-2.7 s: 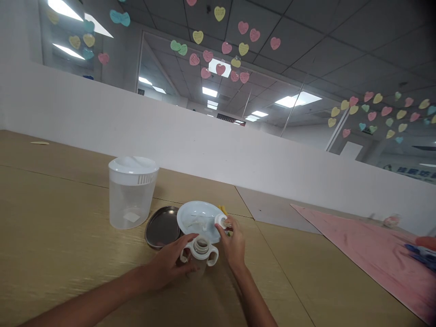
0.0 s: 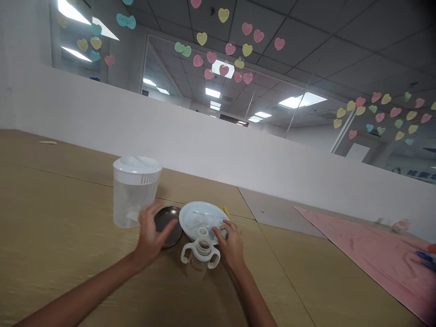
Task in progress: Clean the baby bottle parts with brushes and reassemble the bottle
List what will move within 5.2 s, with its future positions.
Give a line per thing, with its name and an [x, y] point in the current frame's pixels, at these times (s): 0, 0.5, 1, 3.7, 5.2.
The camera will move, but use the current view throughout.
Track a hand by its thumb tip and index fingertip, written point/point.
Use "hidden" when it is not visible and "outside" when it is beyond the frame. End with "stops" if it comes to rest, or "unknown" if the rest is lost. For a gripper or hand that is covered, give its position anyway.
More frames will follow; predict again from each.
clear plastic pitcher with white lid: [136, 191] [144, 191] [153, 190] hidden hidden
right hand: [215, 228]/[218, 232] [220, 226]/[218, 228] [226, 225]/[223, 227] [225, 227]/[223, 229] [219, 247]/[222, 285]

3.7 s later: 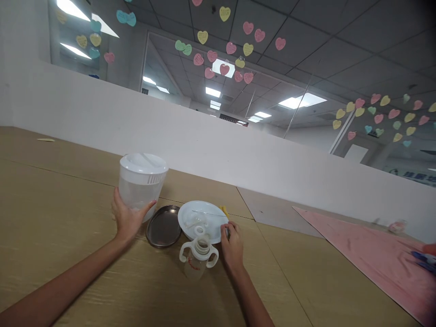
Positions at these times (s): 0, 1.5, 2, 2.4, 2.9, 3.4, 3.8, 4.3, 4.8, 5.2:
yellow sponge brush with green handle: [225, 212] [225, 212] [225, 212] [225, 212] [225, 212] [240, 220] [240, 206] [228, 210] stops
clear silicone nipple: [200, 220] [200, 220] [200, 220] [200, 220] [202, 215] [204, 211] [212, 200] [215, 189] [213, 187] [215, 186]
right hand: [224, 226]/[222, 228] [217, 246]/[220, 283] unknown

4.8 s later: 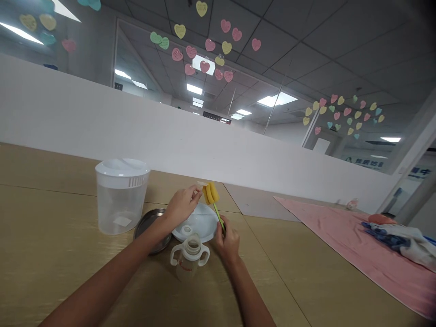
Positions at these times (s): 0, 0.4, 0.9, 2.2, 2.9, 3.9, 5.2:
yellow sponge brush with green handle: hidden [224, 211] [221, 212] [221, 211] [218, 210] [213, 210] [210, 213]
left hand: [202, 192]/[202, 195] [200, 188]/[200, 193] [201, 191]/[199, 196] [202, 192]/[199, 195] [201, 194]/[200, 194] [201, 193]/[196, 199] [199, 181]/[202, 184]

